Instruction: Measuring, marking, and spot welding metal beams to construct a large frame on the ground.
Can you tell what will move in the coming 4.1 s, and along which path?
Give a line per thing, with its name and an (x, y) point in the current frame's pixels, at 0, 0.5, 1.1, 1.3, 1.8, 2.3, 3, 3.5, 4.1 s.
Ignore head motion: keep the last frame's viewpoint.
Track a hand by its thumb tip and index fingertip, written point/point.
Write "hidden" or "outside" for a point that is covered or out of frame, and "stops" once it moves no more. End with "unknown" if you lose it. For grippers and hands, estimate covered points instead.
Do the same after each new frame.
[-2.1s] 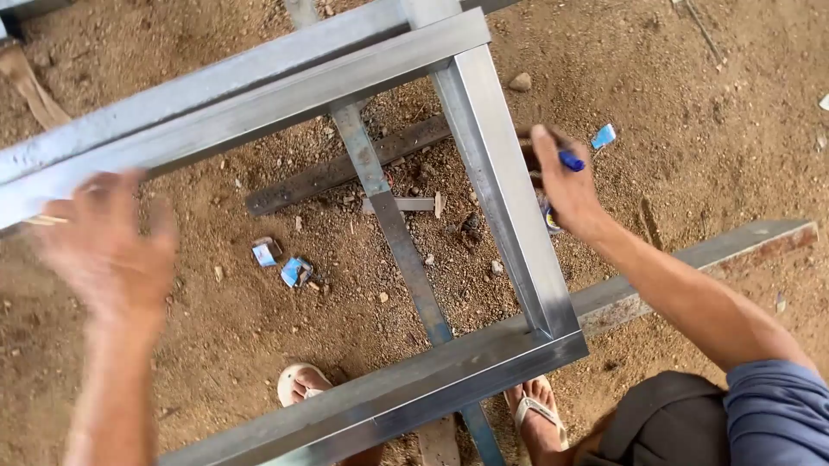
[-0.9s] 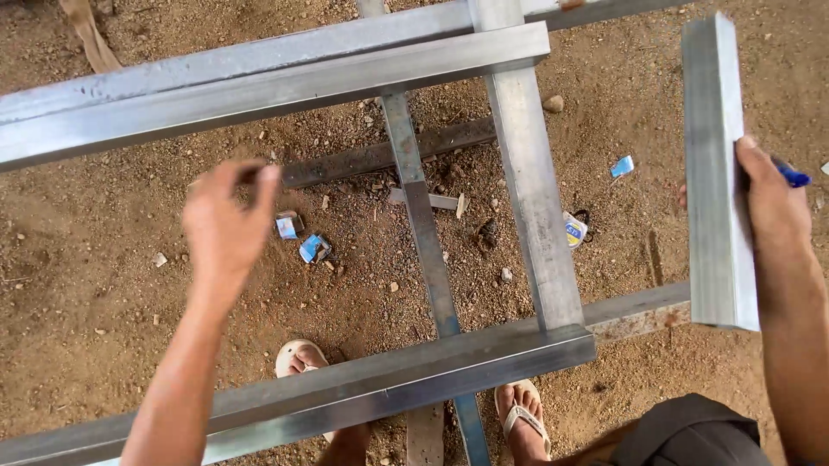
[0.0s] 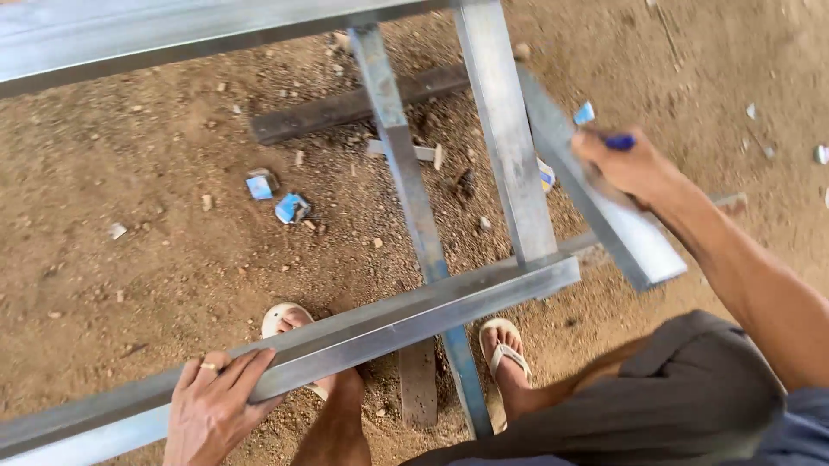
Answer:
short square steel tube: (598, 179) (601, 178) (562, 194) (574, 161) (542, 186) (521, 222) (515, 211) (530, 217) (535, 245)
blue marker pen: (614, 141) (618, 137) (580, 159) (607, 129) (573, 159) (544, 191) (550, 189) (579, 202) (591, 238)
wide flat steel tube: (505, 129) (505, 129) (473, 140) (465, 134) (435, 142) (407, 144) (393, 152) (381, 164) (372, 158)
long square steel tube: (298, 362) (282, 364) (284, 363) (282, 365) (285, 364) (294, 357) (281, 359) stops
left hand: (287, 389)/(269, 351) (286, 390)/(273, 343) (291, 386)/(276, 341) (292, 383)/(276, 340) (295, 387)/(278, 339) (288, 382)/(276, 334) (295, 379)/(280, 332) (418, 229)/(410, 238) (436, 226)/(421, 221)
right hand: (573, 136)/(599, 168) (578, 142)/(588, 170) (541, 160)/(562, 184) (568, 128)/(577, 153) (531, 154)/(527, 141) (500, 189)/(502, 177) (511, 189)/(504, 178) (515, 186)/(525, 184) (524, 213)/(536, 210)

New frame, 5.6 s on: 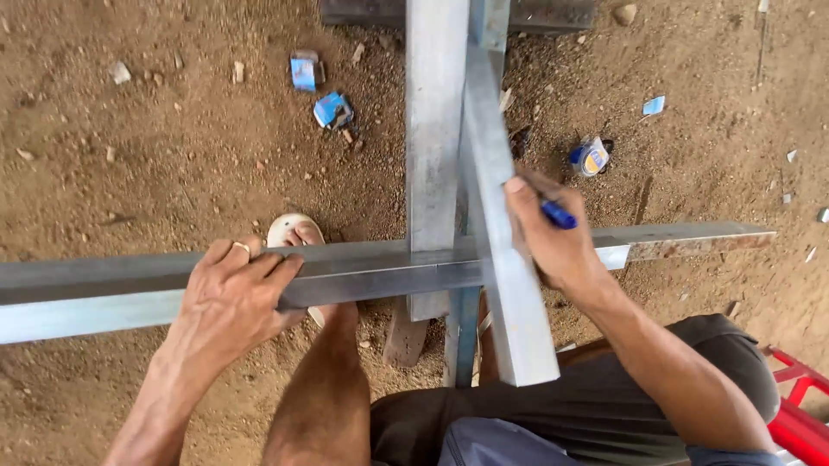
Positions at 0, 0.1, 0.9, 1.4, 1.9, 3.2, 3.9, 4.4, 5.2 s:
short square steel tube: (503, 220) (505, 213) (462, 143) (409, 94) (418, 108) (420, 108) (400, 78) (412, 78) (411, 117)
blue marker pen: (551, 207) (553, 201) (508, 196) (446, 132) (478, 249) (469, 286) stops
long square steel tube: (311, 285) (310, 285) (218, 290) (218, 290) (218, 290) (253, 287) (255, 288) (263, 286) (275, 286)
left hand: (299, 310)/(293, 254) (302, 312)/(294, 256) (351, 235)/(338, 202) (428, 190)/(384, 161) (422, 183)/(383, 137) (411, 169)/(383, 118) (430, 141)/(374, 112) (438, 137)/(389, 118) (441, 141)/(374, 114)
right hand: (514, 189)/(498, 171) (514, 180)/(496, 198) (488, 163)/(475, 130) (428, 95)/(431, 69) (444, 216)/(436, 195) (431, 291)/(430, 255) (435, 291)/(433, 255) (435, 295)/(433, 255) (435, 283)/(438, 253)

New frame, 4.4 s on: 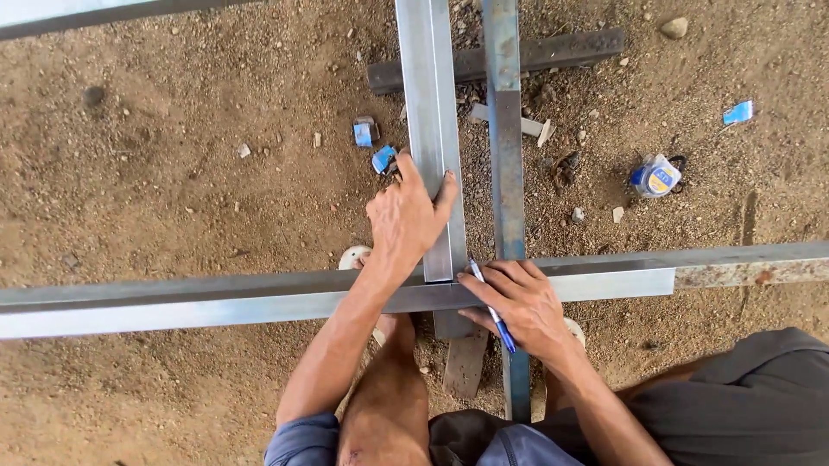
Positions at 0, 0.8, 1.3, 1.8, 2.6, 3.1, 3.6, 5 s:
short square steel tube: (426, 129) (432, 159) (431, 159) (430, 162) (427, 138) (428, 135) (428, 137) (430, 156)
left hand: (450, 174)/(414, 163) (456, 177)/(404, 161) (455, 179)/(405, 159) (453, 178)/(405, 159) (442, 175)/(406, 176) (452, 166)/(403, 145) (447, 165)/(408, 157) (440, 172)/(410, 152)

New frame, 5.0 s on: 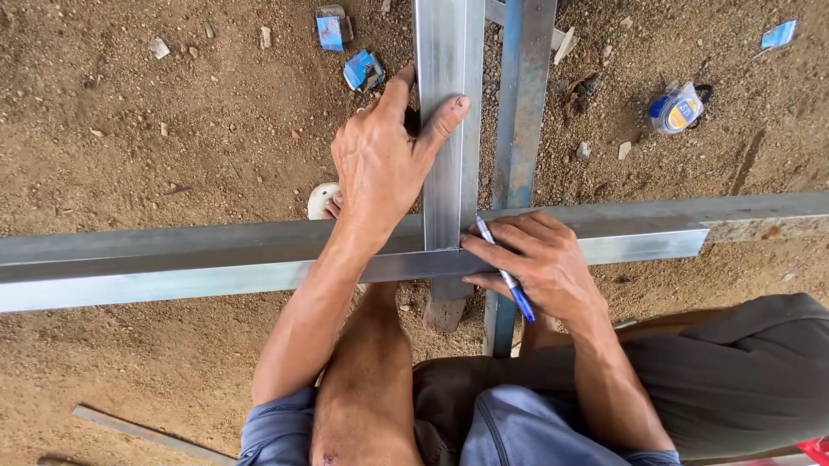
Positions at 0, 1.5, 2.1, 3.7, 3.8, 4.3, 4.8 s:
short square steel tube: (442, 84) (460, 55) stops
blue marker pen: (505, 269) (570, 283) (596, 290) hidden hidden hidden hidden
long square steel tube: (298, 272) (85, 29) stops
left hand: (459, 111)/(410, 73) (482, 293)/(514, 225) (505, 324)/(487, 328) unknown
right hand: (459, 276)/(462, 238) (548, 273)/(527, 272) (548, 304)/(529, 276) unknown

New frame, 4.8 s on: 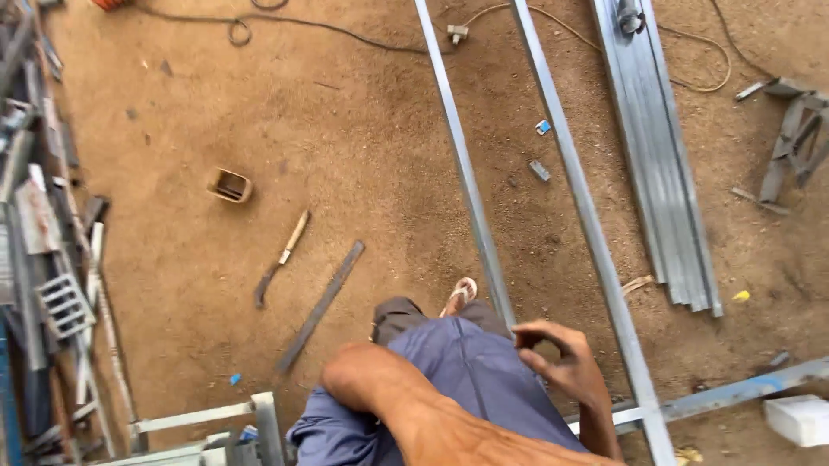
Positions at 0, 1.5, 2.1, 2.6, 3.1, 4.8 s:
left hand: (323, 458)/outside outside outside outside outside (275, 18)/(270, 11)
right hand: (515, 355)/(510, 334) (411, 94)/(412, 109) unknown

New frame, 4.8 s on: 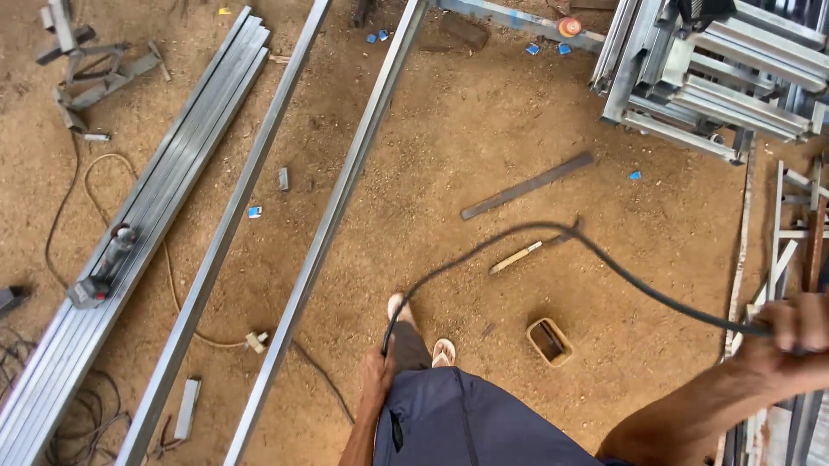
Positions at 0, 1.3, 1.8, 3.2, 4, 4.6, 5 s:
left hand: (393, 338)/(393, 361) (472, 42)/(456, 59) outside/(486, 1) outside outside stops

